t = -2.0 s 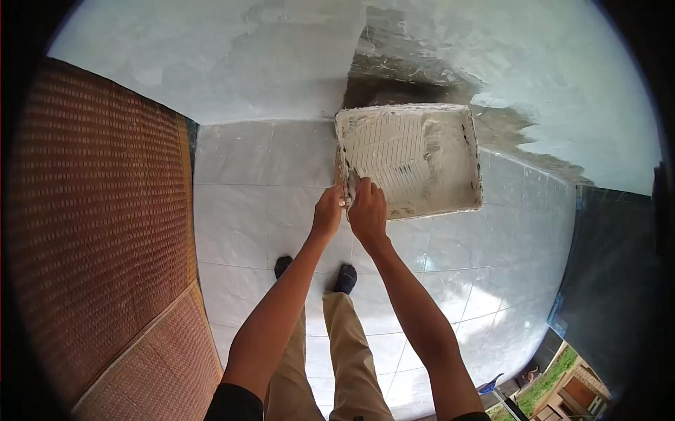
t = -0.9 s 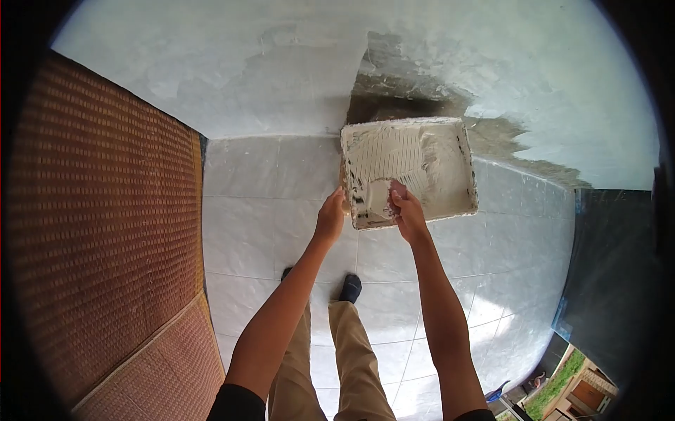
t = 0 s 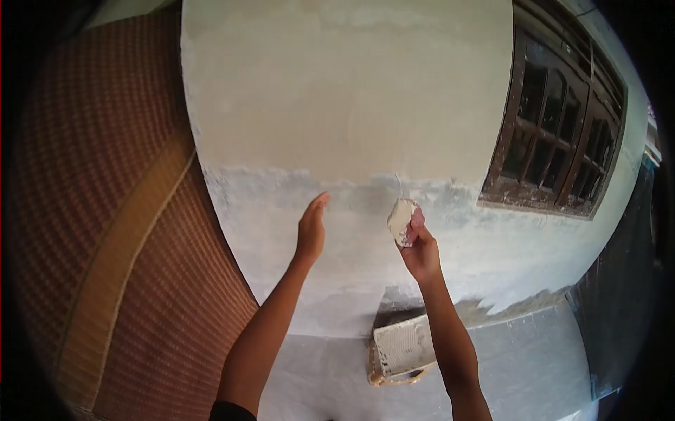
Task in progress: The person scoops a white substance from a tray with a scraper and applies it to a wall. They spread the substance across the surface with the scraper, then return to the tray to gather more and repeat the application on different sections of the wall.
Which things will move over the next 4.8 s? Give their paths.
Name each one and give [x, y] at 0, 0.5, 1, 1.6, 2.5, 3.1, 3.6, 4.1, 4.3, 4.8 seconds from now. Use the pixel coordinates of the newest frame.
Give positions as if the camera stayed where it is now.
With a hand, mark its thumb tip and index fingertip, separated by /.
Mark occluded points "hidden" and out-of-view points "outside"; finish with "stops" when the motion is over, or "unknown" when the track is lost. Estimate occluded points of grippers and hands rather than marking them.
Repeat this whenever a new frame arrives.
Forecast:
red plastic scraper: [405, 222] [345, 84] [284, 0] [280, 18] [277, 41] outside outside [332, 7] [320, 6] [348, 8]
left hand: [318, 203]/[327, 194] [236, 83]/[247, 75] [231, 55]/[228, 42] [245, 57]/[237, 36] [245, 52]/[236, 31] unknown
right hand: [416, 222]/[410, 206] [356, 79]/[352, 70] [294, 4]/outside [291, 31]/[280, 18] [288, 52]/[277, 40] outside outside [333, 0]/[345, 1] outside outside/[360, 3]

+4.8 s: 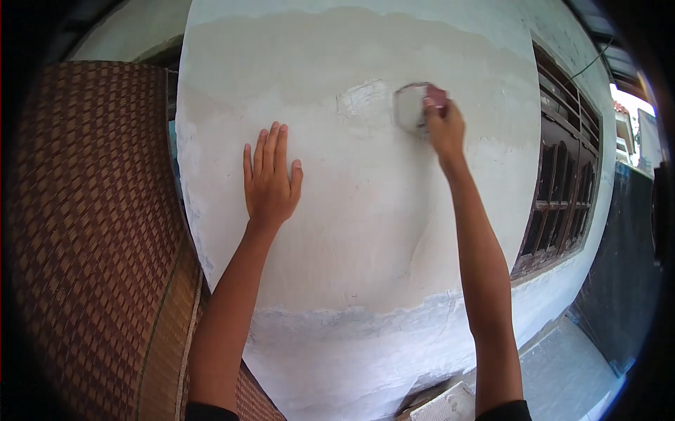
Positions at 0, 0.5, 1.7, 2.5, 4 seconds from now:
red plastic scraper: [420, 108] [407, 113] [406, 114] [436, 108] [395, 86]
right hand: [427, 100]/[432, 103] [416, 106]/[417, 105] [415, 106]/[419, 108] [439, 102]/[443, 108] [405, 77]/[411, 79]

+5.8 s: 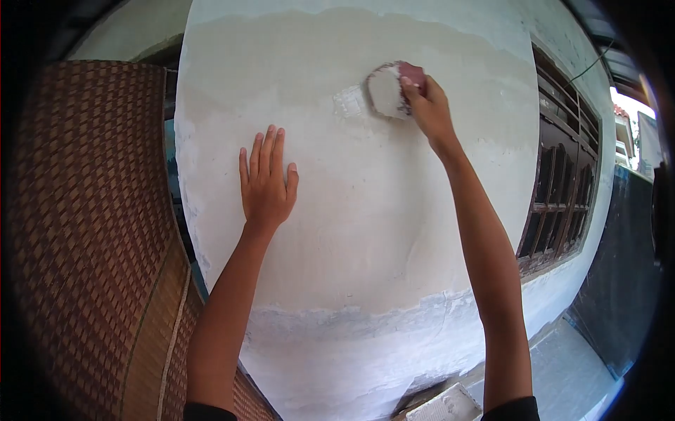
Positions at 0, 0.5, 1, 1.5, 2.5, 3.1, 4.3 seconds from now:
red plastic scraper: [395, 89] [408, 75] [384, 81] [393, 100] [440, 106] [422, 113] [377, 76]
right hand: [406, 78]/[406, 81] [405, 66]/[412, 73] [400, 70]/[404, 73] [406, 90]/[413, 90] [444, 99]/[447, 102] [437, 109]/[436, 110] [398, 65]/[403, 66]

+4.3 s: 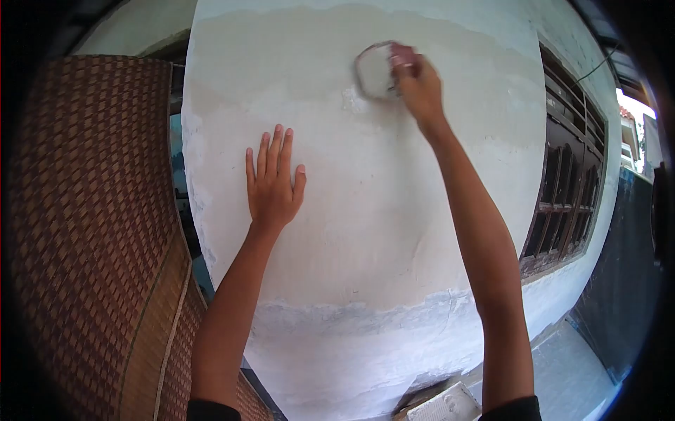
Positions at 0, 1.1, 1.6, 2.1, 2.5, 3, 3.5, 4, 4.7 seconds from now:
red plastic scraper: [385, 71] [420, 114] [478, 122] [469, 112] [469, 129] [482, 248] [479, 356] [475, 400] [456, 403]
right hand: [407, 59]/[412, 61] [438, 107]/[440, 107] [482, 118]/[481, 120] [478, 110]/[477, 114] [476, 125]/[477, 129] [493, 244]/[487, 243] [487, 352]/[484, 351] [479, 397]/[479, 397] [459, 403]/[460, 401]

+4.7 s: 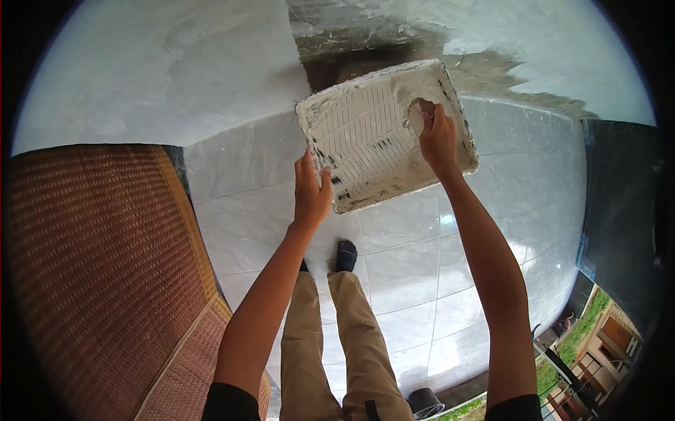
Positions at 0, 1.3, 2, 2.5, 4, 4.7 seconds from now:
red plastic scraper: [421, 115] [355, 150] [331, 166] [344, 168] hidden hidden
right hand: [427, 117]/[432, 114] [360, 162]/[357, 158] [336, 174]/[337, 173] [349, 160]/[353, 161] unknown

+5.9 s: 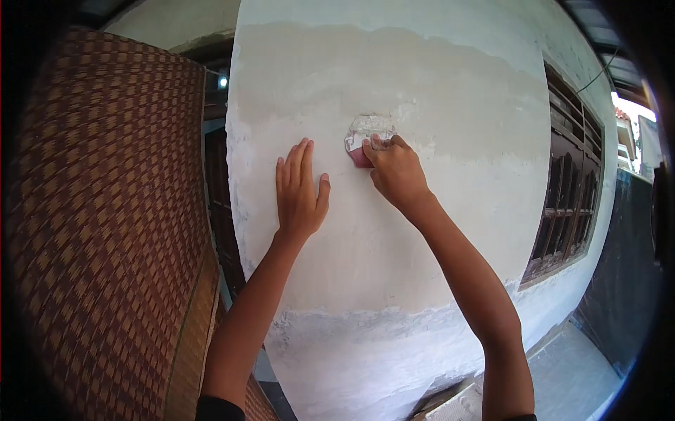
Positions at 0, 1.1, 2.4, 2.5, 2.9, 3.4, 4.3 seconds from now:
red plastic scraper: [368, 139] [406, 118] [419, 107] [433, 106] [440, 121] [410, 124] [405, 120]
right hand: [383, 163]/[369, 143] [408, 115]/[416, 116] [420, 99]/[425, 100] [431, 99]/[434, 102] [442, 114]/[441, 117] [427, 120]/[429, 120] [423, 111]/[427, 110]

